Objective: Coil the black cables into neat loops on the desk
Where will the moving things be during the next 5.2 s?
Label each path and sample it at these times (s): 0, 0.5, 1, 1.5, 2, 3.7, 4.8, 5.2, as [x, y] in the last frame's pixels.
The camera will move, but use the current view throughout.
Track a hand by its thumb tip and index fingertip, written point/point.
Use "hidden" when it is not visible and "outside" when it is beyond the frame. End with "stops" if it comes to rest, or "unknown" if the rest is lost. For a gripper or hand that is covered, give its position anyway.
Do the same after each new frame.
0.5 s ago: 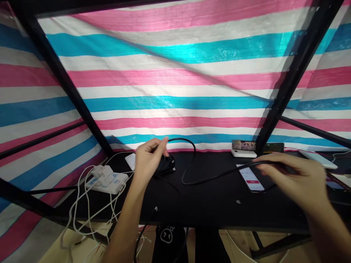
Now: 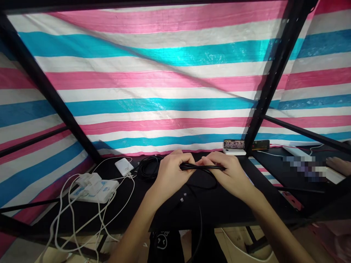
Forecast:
black cable: [202, 169] [202, 168] [210, 158] [196, 188] [198, 176] [202, 181] stops
left hand: [193, 164]/[188, 173] [192, 160]/[198, 164] [194, 168]/[178, 153] [192, 167]/[192, 173] [185, 162]/[187, 170] [188, 161]/[183, 179] [191, 176]/[190, 167] [195, 175]/[196, 170]
right hand: [204, 158]/[200, 169] [199, 172]/[194, 175] [220, 160]/[226, 185] [208, 197]/[203, 221] [238, 192]/[244, 174] [204, 184]/[205, 185] [209, 179]/[208, 166] [212, 173]/[210, 172]

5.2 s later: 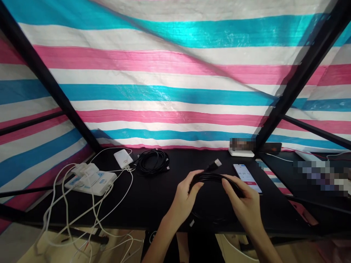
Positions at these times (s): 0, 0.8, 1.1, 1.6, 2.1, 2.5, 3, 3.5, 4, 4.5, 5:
black cable: [212, 186] [214, 196] [224, 204] [216, 188] [218, 187] [208, 190] [211, 204] [214, 211] [215, 203] [200, 203] [198, 194]
left hand: [201, 181]/[202, 174] [208, 179]/[202, 189] [212, 179]/[204, 193] [196, 171]/[183, 186] [195, 178]/[187, 196] [192, 180]/[182, 199] [193, 184]/[196, 203] [204, 184]/[197, 187] [201, 196]/[198, 197] [190, 194]/[188, 192] [206, 217]/[208, 213]
right hand: [222, 181]/[218, 178] [219, 180]/[217, 185] [227, 185]/[226, 192] [233, 182]/[228, 178] [240, 192]/[251, 224] [221, 185]/[228, 174] [220, 190]/[212, 181] [211, 206]/[211, 178] [232, 178]/[225, 179] [212, 194]/[211, 194] [217, 187]/[213, 189]

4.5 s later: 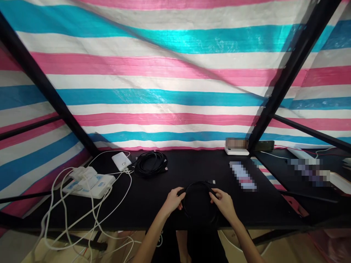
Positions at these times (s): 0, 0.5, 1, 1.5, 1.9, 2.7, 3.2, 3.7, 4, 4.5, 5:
black cable: [199, 201] [196, 193] [193, 163] [191, 157] stops
black cable: hidden hidden hidden hidden [151, 162] [132, 149] [133, 143] [186, 185] [185, 169] [161, 165] [204, 181]
left hand: [188, 193]/[186, 192] [204, 214]/[207, 211] [198, 174]/[197, 174] [197, 167]/[196, 164] [165, 167]/[159, 160] [121, 147]/[125, 146] [123, 149]/[135, 145] [179, 195]/[184, 198] [156, 185]/[161, 193] [139, 178]/[150, 178] [174, 183]/[182, 194]
right hand: [210, 192]/[209, 192] [214, 186]/[211, 187] [219, 185]/[214, 186] [218, 185]/[214, 187] [217, 185]/[215, 186] [217, 186]/[214, 187] [212, 183]/[205, 187] [215, 186]/[202, 193] [269, 187]/[247, 183] [288, 203]/[270, 197] [269, 214]/[245, 190]

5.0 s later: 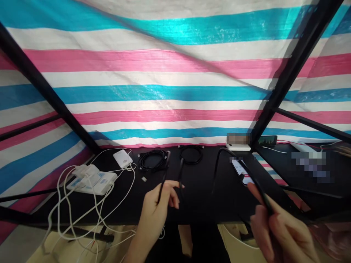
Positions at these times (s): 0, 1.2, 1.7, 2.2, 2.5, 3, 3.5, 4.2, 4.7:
black cable: [203, 179] [230, 215] [225, 213] [217, 201] [220, 194] [214, 201] [215, 205] [211, 190] [202, 195]
left hand: [171, 181]/[180, 191] [210, 190]/[222, 206] [207, 172]/[208, 173] [193, 168]/[182, 156] [199, 181]/[198, 162] [207, 196]/[214, 191] [205, 194]/[208, 203] [200, 177]/[206, 176] [195, 175]/[191, 184]
right hand: [269, 213]/[245, 188] [225, 203]/[220, 198] [268, 226]/[262, 247] [229, 208]/[225, 242] [228, 198]/[238, 179] [227, 202]/[220, 191] [229, 203]/[221, 192] [224, 176]/[217, 171] [212, 174]/[207, 172]

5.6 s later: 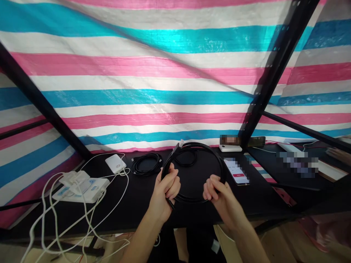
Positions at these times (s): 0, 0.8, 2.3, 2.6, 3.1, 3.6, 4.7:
black cable: [194, 172] [190, 200] [190, 177] [186, 164] [184, 154] stops
black cable: hidden hidden hidden hidden hidden [147, 164] [121, 128]
left hand: [178, 171]/[175, 170] [181, 199]/[192, 187] [180, 175]/[180, 177] [176, 160]/[176, 162] [177, 154]/[175, 154] [173, 159]/[169, 152] [115, 124]/[123, 125]
right hand: [210, 178]/[215, 195] [200, 199]/[196, 183] [201, 172]/[199, 171] [194, 159]/[194, 156] [195, 148]/[192, 147] [197, 154]/[199, 151] [206, 183]/[206, 182]

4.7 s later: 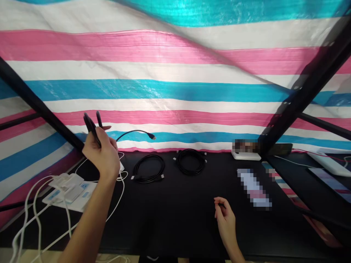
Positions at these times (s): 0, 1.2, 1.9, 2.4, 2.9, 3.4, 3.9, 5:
black cable: [107, 133] [202, 258] [211, 262] outside [199, 234] [164, 203] outside [175, 239]
left hand: [98, 129]/[111, 128] [141, 251]/outside unknown
right hand: [216, 203]/[215, 200] [253, 213]/[234, 201] outside/[208, 246] [235, 196]/[233, 215] [220, 189]/[216, 184] [224, 225]/[229, 192] [189, 245]/outside unknown

